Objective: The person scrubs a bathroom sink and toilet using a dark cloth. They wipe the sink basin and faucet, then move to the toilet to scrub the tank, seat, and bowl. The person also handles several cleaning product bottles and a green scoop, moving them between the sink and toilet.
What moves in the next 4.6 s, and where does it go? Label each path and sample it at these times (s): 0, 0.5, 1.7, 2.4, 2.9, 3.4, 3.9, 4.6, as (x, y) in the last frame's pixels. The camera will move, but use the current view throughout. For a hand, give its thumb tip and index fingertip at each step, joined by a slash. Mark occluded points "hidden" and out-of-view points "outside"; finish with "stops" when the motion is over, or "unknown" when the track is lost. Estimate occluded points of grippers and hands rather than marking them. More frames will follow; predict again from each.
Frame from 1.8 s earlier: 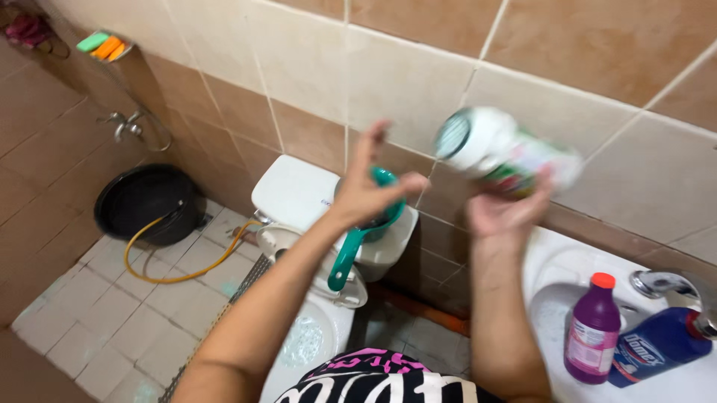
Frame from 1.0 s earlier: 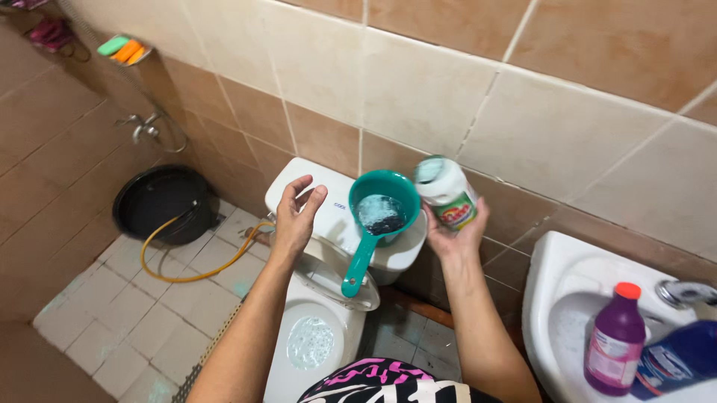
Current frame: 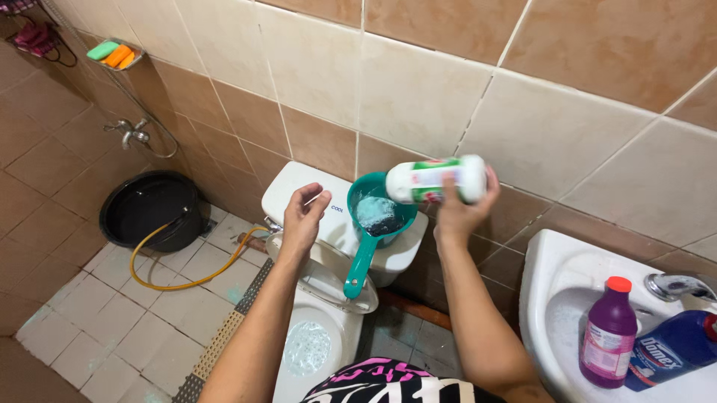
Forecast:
white powder cleanser canister with green label: (437, 180) (384, 136) (346, 170) stops
blue Domex bottle: (670, 349) (670, 349) (670, 349) (700, 384) outside (663, 358) (641, 391) (456, 293)
purple bottle with orange cap: (607, 336) (607, 336) outside (632, 361) (625, 378) stops
clear plastic bottle cap: hidden hidden outside outside outside outside outside (615, 247)
left hand: (327, 197)/(319, 187) (401, 155)/(370, 112) (379, 203)/(361, 179) (619, 382)/(590, 340) outside outside/(647, 337) outside/(672, 377) (486, 346)/(487, 271)
right hand: (451, 179)/(477, 170) (417, 161)/(386, 167) (673, 331)/(687, 319) (699, 383)/outside outside outside outside (615, 292)/(611, 225)

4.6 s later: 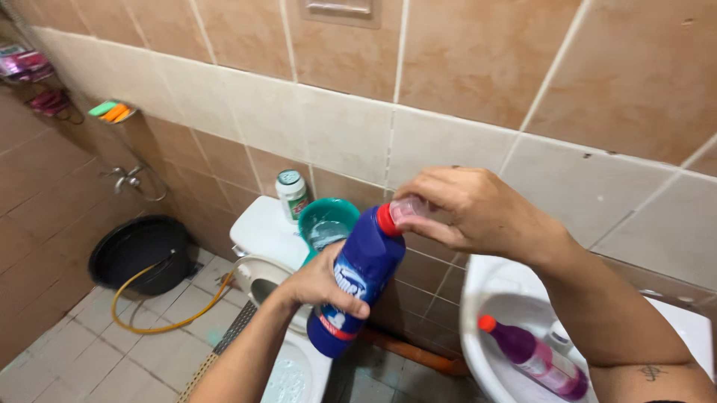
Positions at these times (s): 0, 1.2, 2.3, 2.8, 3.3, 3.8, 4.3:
blue Domex bottle: (355, 280) (252, 212) (253, 217) (270, 223) (303, 236) (422, 281) (513, 376)
clear plastic bottle cap: (410, 210) (374, 234) (391, 239) (330, 169) (343, 157) (502, 204) (658, 331)
left hand: (363, 312)/(375, 257) (251, 233)/(266, 203) (252, 238)/(268, 207) (287, 240)/(283, 200) (316, 258)/(338, 216) (429, 309)/(448, 258) (490, 392)/(525, 342)
right hand: (406, 240)/(389, 191) (370, 236)/(374, 227) (392, 238)/(398, 226) (333, 178)/(333, 162) (366, 175)/(346, 152) (638, 157)/(522, 180) (618, 350)/(604, 286)

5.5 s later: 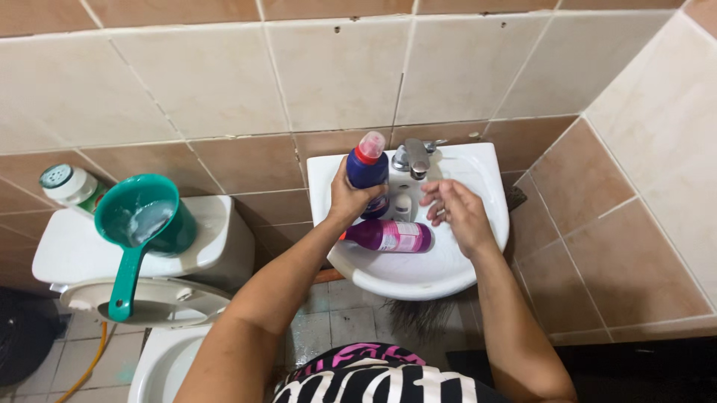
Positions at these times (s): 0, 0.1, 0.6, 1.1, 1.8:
white powder cleanser canister with green label: (75, 189) (75, 189) (75, 189) (75, 189) (98, 200)
blue Domex bottle: (369, 181) (365, 182) (361, 202) (345, 201) (345, 201)
clear plastic bottle cap: (372, 143) (364, 144) (322, 174) (317, 186) (317, 186)
left hand: (386, 187)/(365, 156) (384, 188)/(362, 164) (349, 180)/(321, 161) (271, 212)/(235, 184) (122, 203)/(84, 195)
right hand: (445, 186)/(427, 191) (441, 194)/(425, 199) (404, 213)/(404, 208) (332, 215)/(331, 209) (112, 232)/(107, 225)

